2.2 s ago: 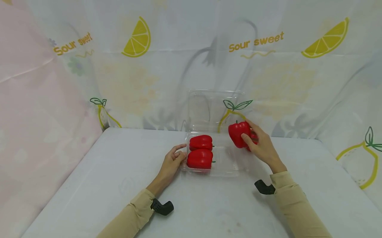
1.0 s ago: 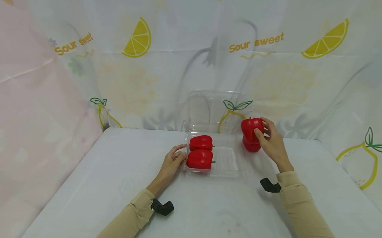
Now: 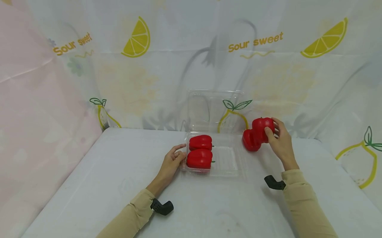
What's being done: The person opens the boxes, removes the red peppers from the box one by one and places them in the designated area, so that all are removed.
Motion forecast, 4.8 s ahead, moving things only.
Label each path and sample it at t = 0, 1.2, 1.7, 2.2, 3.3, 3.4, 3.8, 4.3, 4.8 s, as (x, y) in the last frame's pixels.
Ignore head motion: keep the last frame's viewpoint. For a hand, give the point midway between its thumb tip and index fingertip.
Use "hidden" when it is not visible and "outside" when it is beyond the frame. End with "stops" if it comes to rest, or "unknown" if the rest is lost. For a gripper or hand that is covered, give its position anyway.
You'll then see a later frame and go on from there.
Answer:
red bell pepper: (263, 130) (272, 133) (272, 137) (271, 139) stops
right hand: (267, 122) (278, 126) (277, 129) (276, 133) (277, 136) (278, 136) (282, 137) (286, 134) (263, 128)

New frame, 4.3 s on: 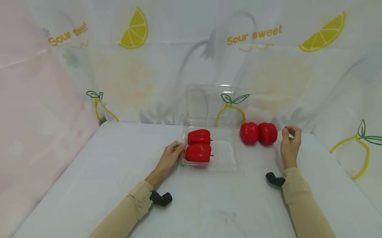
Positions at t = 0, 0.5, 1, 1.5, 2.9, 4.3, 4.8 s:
right hand: (283, 128) (261, 122) (221, 140) (198, 148) (197, 153) (197, 149) (199, 146)

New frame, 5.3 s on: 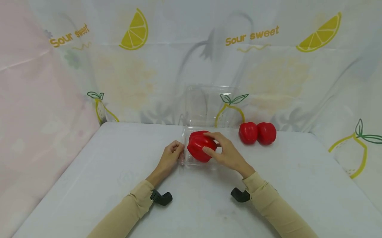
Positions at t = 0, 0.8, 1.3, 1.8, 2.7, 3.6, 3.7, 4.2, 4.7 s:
red bell pepper: (202, 148) (207, 145) (212, 143) (215, 142) (230, 137) (243, 135) (245, 135) (250, 137) (254, 140)
right hand: (200, 144) (206, 141) (211, 139) (215, 137) (230, 133) (245, 129) (246, 129) (250, 130) (253, 133)

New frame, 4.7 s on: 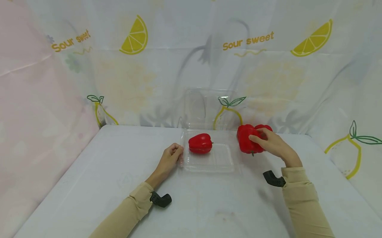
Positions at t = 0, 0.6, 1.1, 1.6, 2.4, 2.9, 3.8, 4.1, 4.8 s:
red bell pepper: (251, 141) (253, 149) (254, 152) (254, 152) (252, 152) stops
right hand: (250, 135) (250, 143) (250, 146) (250, 146) (249, 145) (251, 143) (233, 136) (227, 139) (216, 143)

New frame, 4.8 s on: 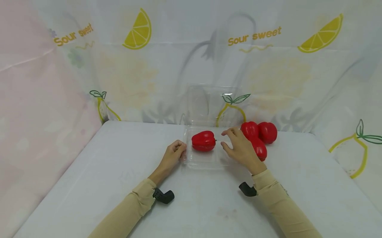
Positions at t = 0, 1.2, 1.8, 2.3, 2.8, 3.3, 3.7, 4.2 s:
right hand: (219, 141) (198, 143) (195, 143) (196, 145) (198, 143) (200, 141) (202, 138) (204, 136)

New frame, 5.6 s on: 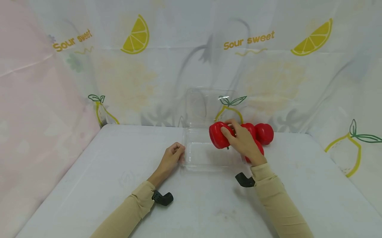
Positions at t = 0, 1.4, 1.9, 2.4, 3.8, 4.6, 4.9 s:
red bell pepper: (221, 135) (242, 134) (249, 134) (257, 134) (274, 142) (275, 148) (274, 150)
right hand: (219, 128) (242, 125) (248, 125) (257, 125) (274, 133) (272, 139) (272, 140)

